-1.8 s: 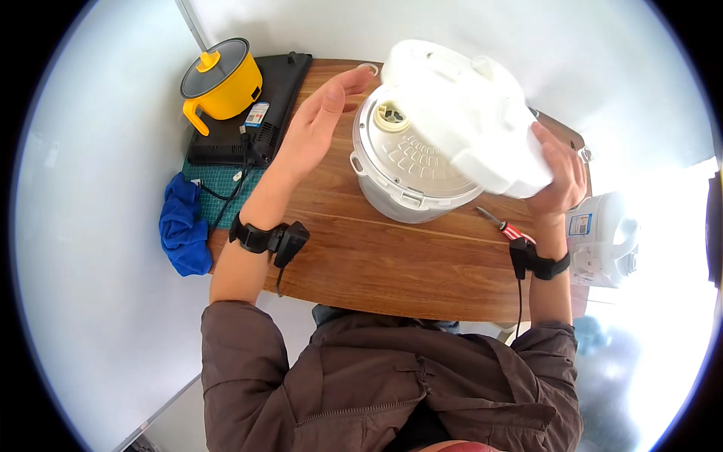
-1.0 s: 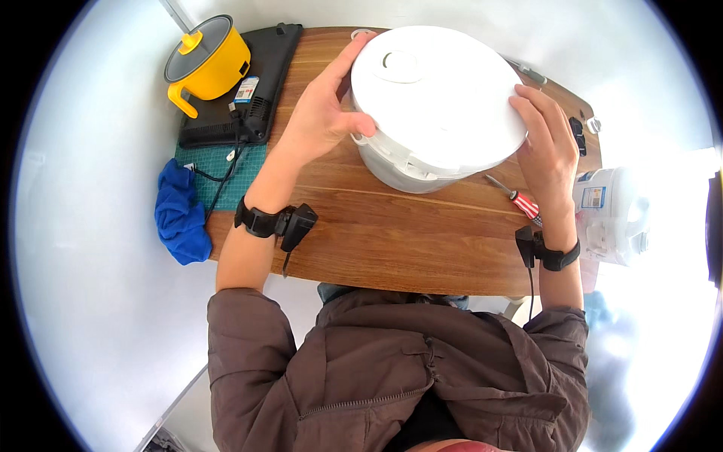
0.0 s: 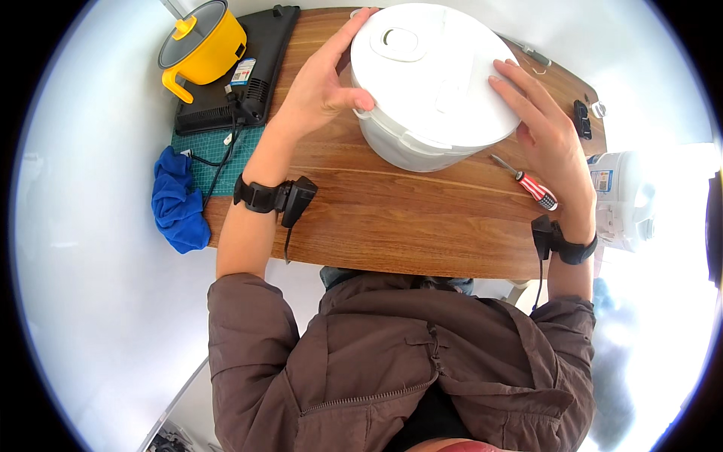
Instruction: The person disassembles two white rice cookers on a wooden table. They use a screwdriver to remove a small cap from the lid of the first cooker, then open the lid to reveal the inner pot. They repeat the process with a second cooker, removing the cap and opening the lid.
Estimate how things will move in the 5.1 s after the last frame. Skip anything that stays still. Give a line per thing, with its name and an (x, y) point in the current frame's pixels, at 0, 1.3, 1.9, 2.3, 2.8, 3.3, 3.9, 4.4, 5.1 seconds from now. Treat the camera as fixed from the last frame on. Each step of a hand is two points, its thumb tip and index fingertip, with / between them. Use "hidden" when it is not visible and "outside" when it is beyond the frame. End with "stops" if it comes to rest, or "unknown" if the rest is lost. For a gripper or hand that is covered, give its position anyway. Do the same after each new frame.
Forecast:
white outer lid cover: (436, 75) (450, 85) (453, 88) (455, 85) (455, 89) (452, 97) (444, 100) (438, 92) (440, 112)
left hand: (378, 114)/(371, 8) (374, 23)/(395, 9) (380, 23)/(403, 10) (385, 27)/(404, 10) (379, 23)/(400, 6) (379, 27)/(403, 10) (378, 29)/(405, 13) (372, 30)/(400, 13) (370, 30)/(404, 11)
right hand: (524, 118)/(494, 80) (526, 84)/(521, 54) (528, 84)/(518, 56) (529, 85)/(519, 56) (535, 83)/(521, 55) (529, 86)/(522, 60) (524, 91)/(517, 64) (523, 78)/(510, 32) (450, 57)/(472, 21)

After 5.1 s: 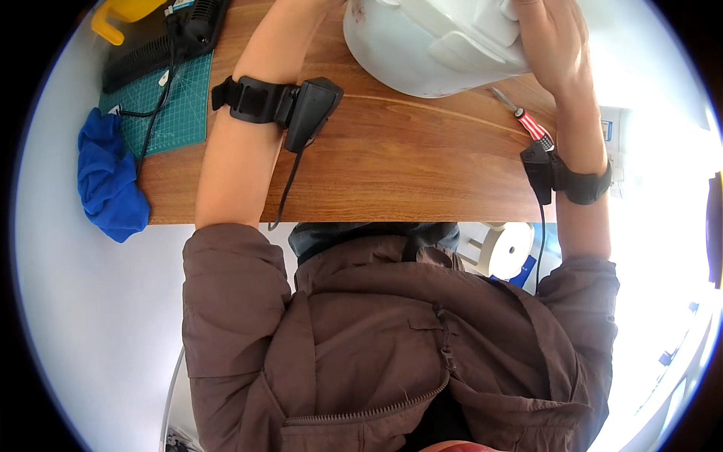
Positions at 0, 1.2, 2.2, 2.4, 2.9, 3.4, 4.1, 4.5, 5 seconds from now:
white outer lid cover: (465, 16) outside outside outside (601, 24) (583, 32) (582, 39) (584, 43) (586, 45)
white rice cooker body: (427, 51) (431, 37) (448, 31) stops
right hand: outside (469, 37)/outside (596, 52)/outside unknown

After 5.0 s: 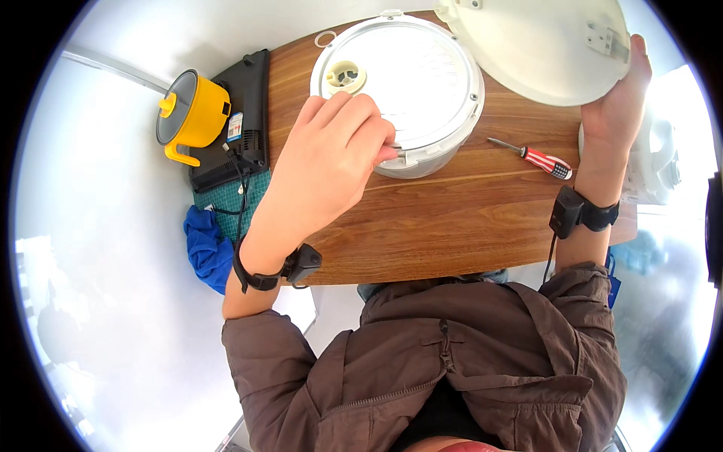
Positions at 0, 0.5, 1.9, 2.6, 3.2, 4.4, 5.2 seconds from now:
white outer lid cover: (539, 43) (540, 39) outside outside (353, 52) hidden outside
white rice cooker body: (404, 119) (408, 120) (363, 124) stops
hinged metal inner lid: (398, 84) (396, 76) (385, 47) (378, 51) (381, 79) outside outside
left hand: (384, 151)/(384, 140) (367, 129)/(371, 120) (362, 58)/(291, 15) (360, 96)/outside (289, 89)/(327, 34) outside outside
right hand: (629, 44)/(604, 23) (623, 28)/(597, 5) outside (352, 15)/outside (391, 119)/(314, 5) outside outside

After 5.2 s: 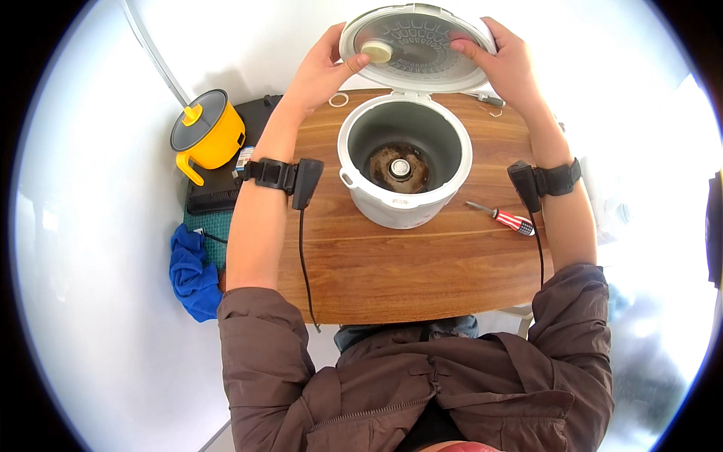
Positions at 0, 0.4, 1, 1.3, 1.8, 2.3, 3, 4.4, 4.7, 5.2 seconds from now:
left hand: (367, 54)/(361, 28) (361, 26)/(366, 13) (381, 21)/(380, 4) (378, 16)/(382, 10) (380, 13)/(378, 9) (383, 13)/(376, 8) (392, 14)/(370, 13) (396, 4)/(370, 10) stops
right hand: (453, 44)/(457, 34) (452, 42)/(455, 33) (454, 43)/(457, 33) (455, 45)/(459, 33) (455, 37)/(469, 9) (453, 24)/(461, 10) (447, 29)/(461, 13) (453, 61)/(472, 29) (455, 78)/(469, 44) (443, 87)/(449, 60)

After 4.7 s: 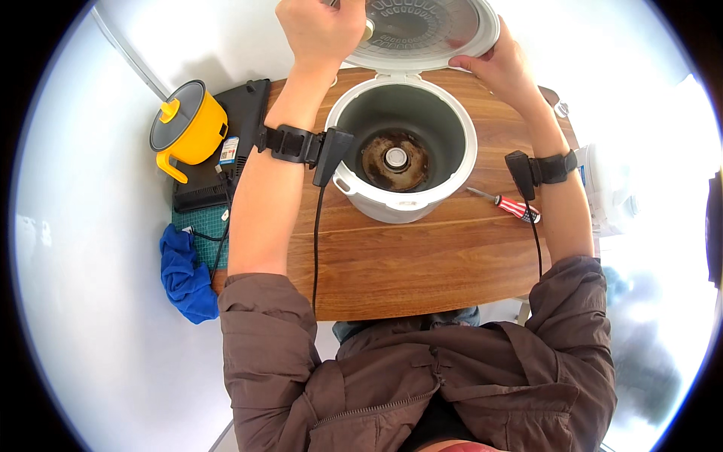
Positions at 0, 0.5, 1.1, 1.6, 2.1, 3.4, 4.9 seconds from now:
left hand: outside outside outside outside outside (347, 56)/(342, 34) (344, 28)/(339, 11)
right hand: (454, 57)/(469, 19) (441, 66)/(447, 37) (429, 69)/(434, 45) (413, 70)/(413, 54) stops

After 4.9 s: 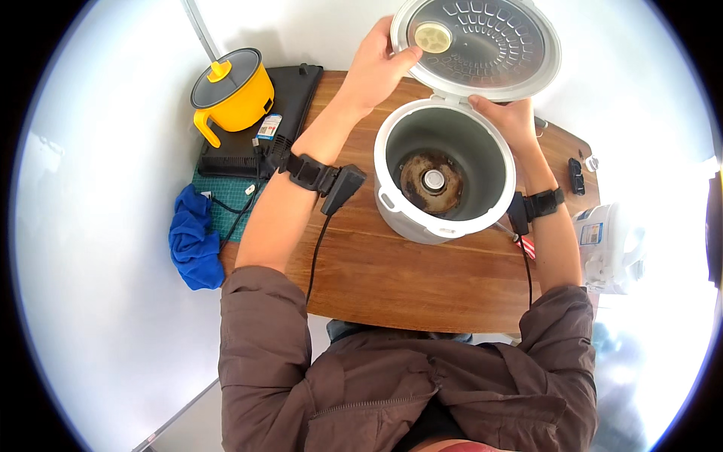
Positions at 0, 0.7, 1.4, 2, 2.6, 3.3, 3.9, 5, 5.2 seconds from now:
left hand: (421, 40)/(418, 22) (412, 18)/(420, 8) (405, 39)/(409, 26) (409, 49)/(410, 29) (403, 46)/(401, 31) (398, 46)/(398, 31) (415, 49)/(406, 29) (429, 59)/(405, 34) (431, 62)/(404, 39)
right hand: (472, 95)/(475, 79) (473, 98)/(479, 77) (472, 98)/(476, 80) (471, 98)/(472, 84) (517, 85)/(513, 70) (502, 79)/(542, 53) (445, 44)/outside (437, 27)/outside (449, 18)/outside

